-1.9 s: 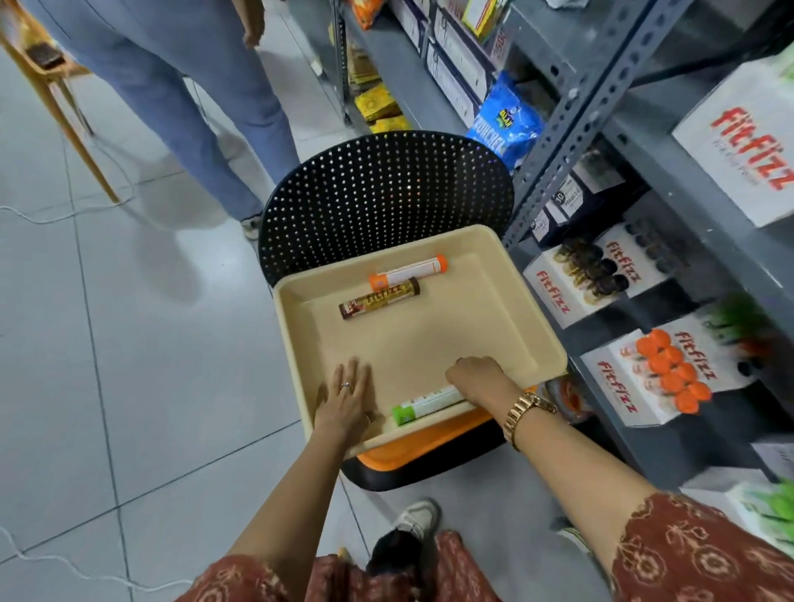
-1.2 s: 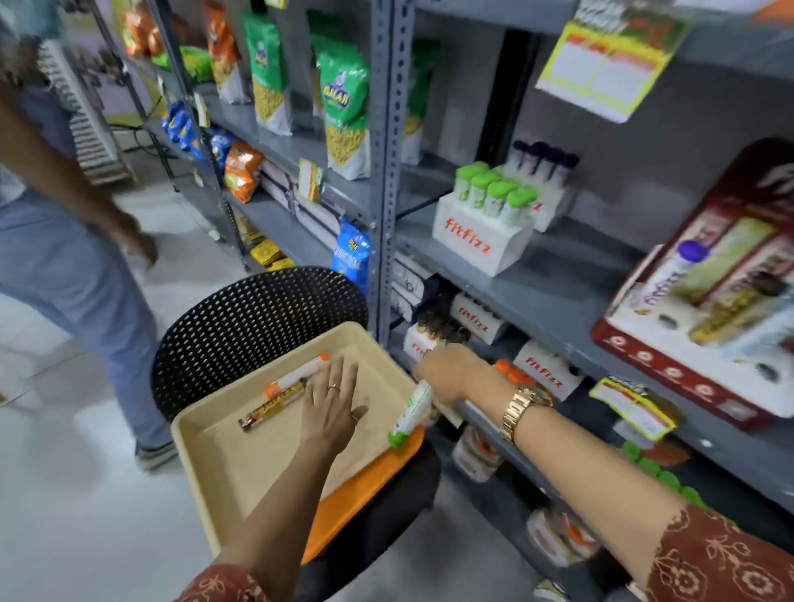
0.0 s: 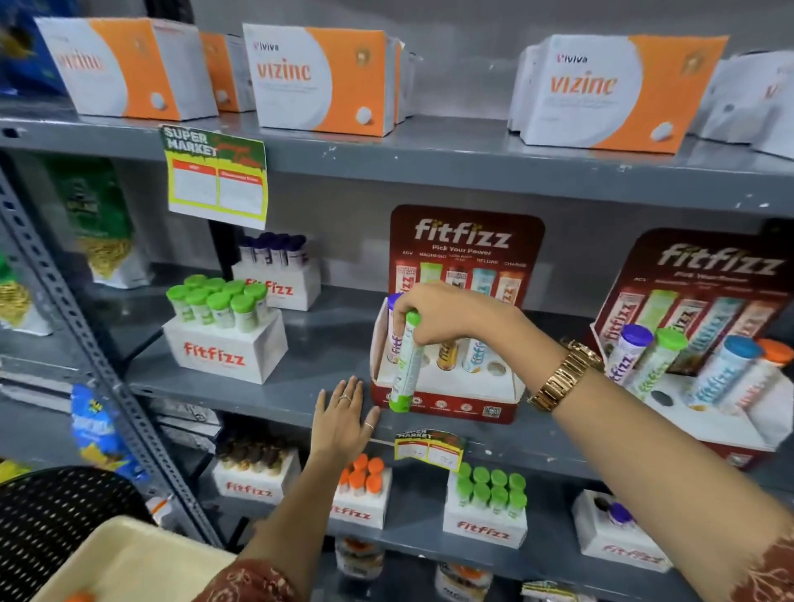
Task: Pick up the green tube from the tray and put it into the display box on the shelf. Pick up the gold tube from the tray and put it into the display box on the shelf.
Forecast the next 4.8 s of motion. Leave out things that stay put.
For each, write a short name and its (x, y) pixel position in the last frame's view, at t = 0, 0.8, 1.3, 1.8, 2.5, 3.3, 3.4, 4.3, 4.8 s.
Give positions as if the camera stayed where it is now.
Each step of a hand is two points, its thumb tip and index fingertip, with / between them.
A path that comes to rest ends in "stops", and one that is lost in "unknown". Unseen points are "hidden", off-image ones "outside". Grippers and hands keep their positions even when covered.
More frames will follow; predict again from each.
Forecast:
green-capped white tube: (407, 362) (425, 342) (427, 325) (424, 326) (424, 340) stops
left hand: (380, 400)/(358, 376) (374, 403)/(359, 376) (374, 401)/(358, 375) (375, 402)/(359, 375) (372, 402)/(355, 375) outside outside outside outside
right hand: (421, 330)/(401, 336) (416, 328)/(415, 304) (440, 305)/(420, 265) (431, 306)/(411, 249) (406, 324)/(407, 286) (123, 542)/(124, 516) (90, 596)/(90, 568) outside outside

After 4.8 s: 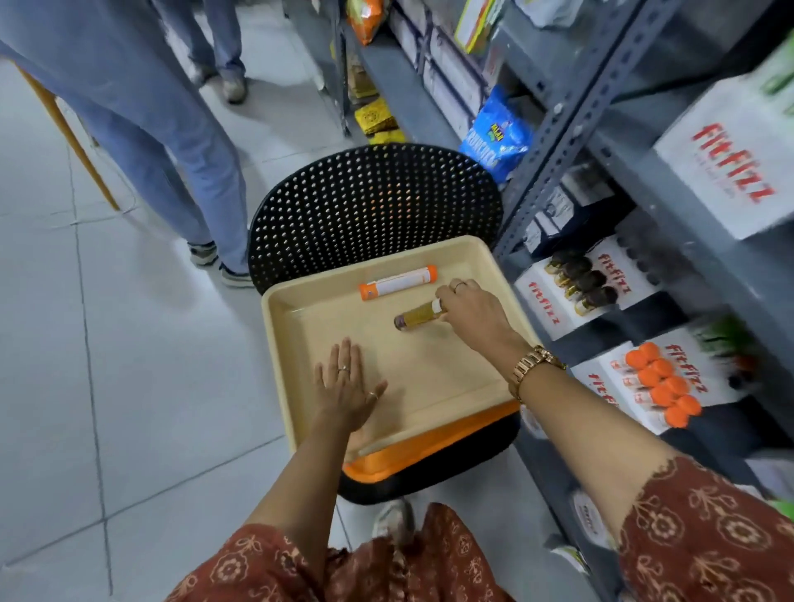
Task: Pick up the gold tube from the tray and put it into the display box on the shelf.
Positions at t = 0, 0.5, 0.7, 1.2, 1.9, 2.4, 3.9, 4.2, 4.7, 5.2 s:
gold tube with black cap: (424, 313) (679, 301) outside outside outside outside hidden hidden hidden hidden
left hand: (385, 377)/(352, 341) (621, 337)/(567, 281) (755, 355)/(723, 271) outside outside outside outside outside outside outside
right hand: (449, 309)/(443, 294) (768, 309)/(744, 276) outside outside outside outside unknown

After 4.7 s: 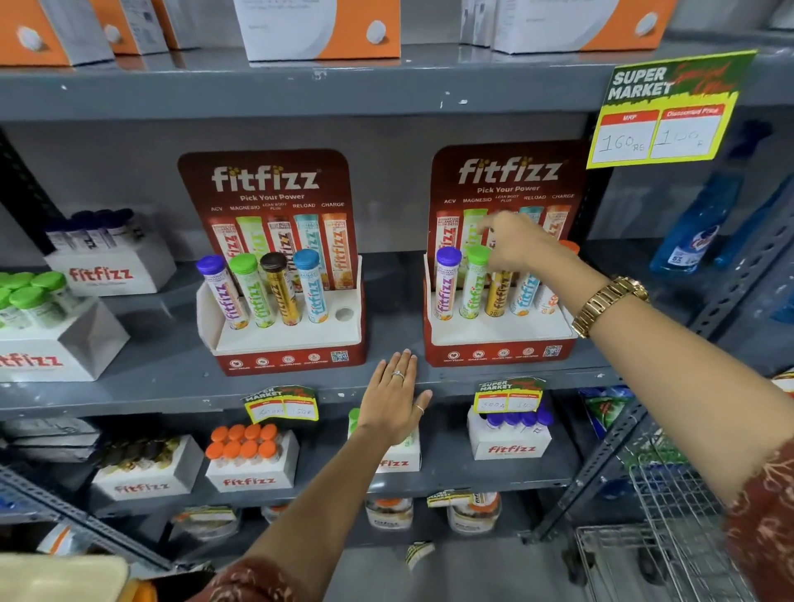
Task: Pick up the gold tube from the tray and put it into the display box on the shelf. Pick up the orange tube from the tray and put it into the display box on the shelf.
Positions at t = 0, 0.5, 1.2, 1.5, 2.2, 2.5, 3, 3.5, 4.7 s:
orange-capped white tube: outside outside outside outside outside outside outside (116, 369) (214, 286)
left hand: (428, 383)/(412, 347) (285, 419)/(279, 401) outside outside outside outside outside (110, 444)/(88, 416) (220, 367)/(217, 373)
right hand: (495, 260)/(475, 228) (284, 290)/(276, 287) outside outside outside outside outside (121, 335)/(86, 338) (180, 270)/(207, 260)

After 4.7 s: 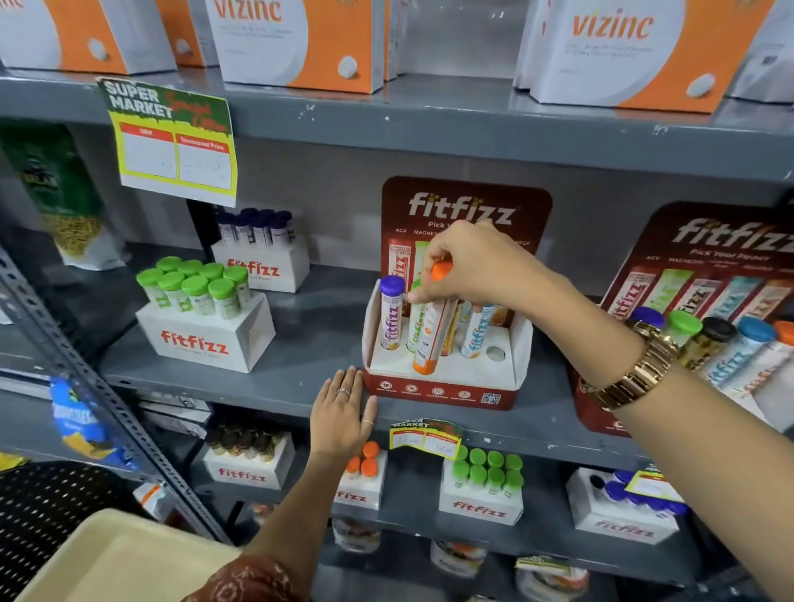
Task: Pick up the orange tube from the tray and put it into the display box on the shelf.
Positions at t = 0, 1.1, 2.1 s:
orange-capped white tube: (433, 319) (469, 316) (504, 328)
left hand: (371, 386)/(353, 387) (377, 395)/(357, 368) (375, 394)/(358, 365)
right hand: (406, 299)/(426, 291) (486, 302)/(461, 277) (505, 308)/(488, 278)

